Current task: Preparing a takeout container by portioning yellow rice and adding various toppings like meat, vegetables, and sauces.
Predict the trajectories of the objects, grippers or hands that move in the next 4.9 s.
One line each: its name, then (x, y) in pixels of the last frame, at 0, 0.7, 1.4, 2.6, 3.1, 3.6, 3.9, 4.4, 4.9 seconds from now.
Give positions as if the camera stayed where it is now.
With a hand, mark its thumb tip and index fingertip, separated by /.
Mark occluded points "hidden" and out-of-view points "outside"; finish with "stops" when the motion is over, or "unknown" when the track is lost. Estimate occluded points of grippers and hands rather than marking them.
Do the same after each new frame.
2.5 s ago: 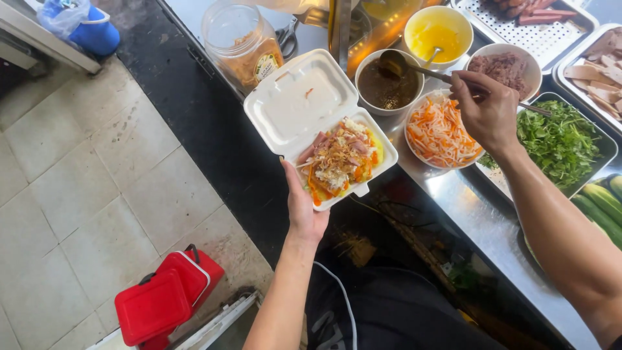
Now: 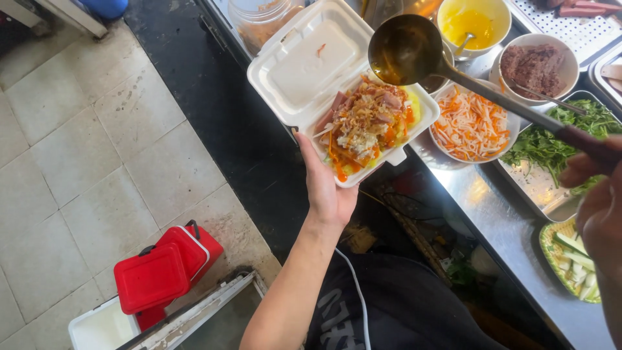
white clamshell takeout box of rice: (342, 95) (375, 115) (433, 182) (516, 207) (384, 166) (177, 111) (156, 51) outside outside
metal sauce ladle with dark handle: (481, 89) (444, 105) (436, 97) (436, 97) (436, 97) (436, 97) hidden hidden hidden
left hand: (294, 136)/(332, 107) (303, 126)/(353, 117) (375, 131)/(419, 154) (466, 180)/(516, 179) (360, 153)/(387, 144) (160, 106)/(190, 102) (137, 41)/(159, 41) outside outside
right hand: outside/(599, 153) (465, 117)/(466, 116) (460, 123)/(451, 122) (527, 201)/(541, 166) (363, 161)/(398, 128) (169, 107)/(199, 68) (149, 41)/(183, 36) outside (283, 6)/(318, 25)

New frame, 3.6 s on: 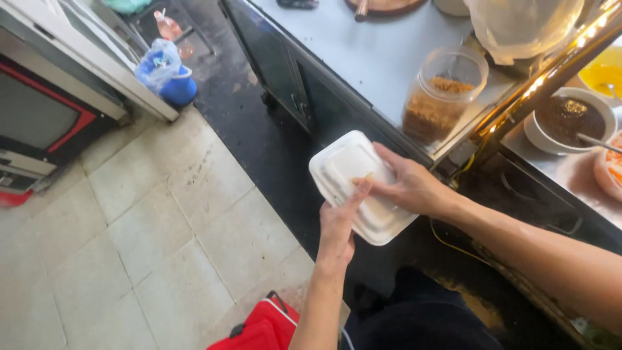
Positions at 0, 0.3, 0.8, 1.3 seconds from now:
white clamshell takeout box of rice: (363, 187) (326, 133) (375, 66) (405, 74)
left hand: (363, 185)/(364, 176) (320, 126)/(320, 124) (374, 57)/(370, 60) (400, 66)/(386, 63)
right hand: (366, 184)/(373, 144) (335, 126)/(339, 117) (380, 65)/(397, 69) (405, 79)/(440, 91)

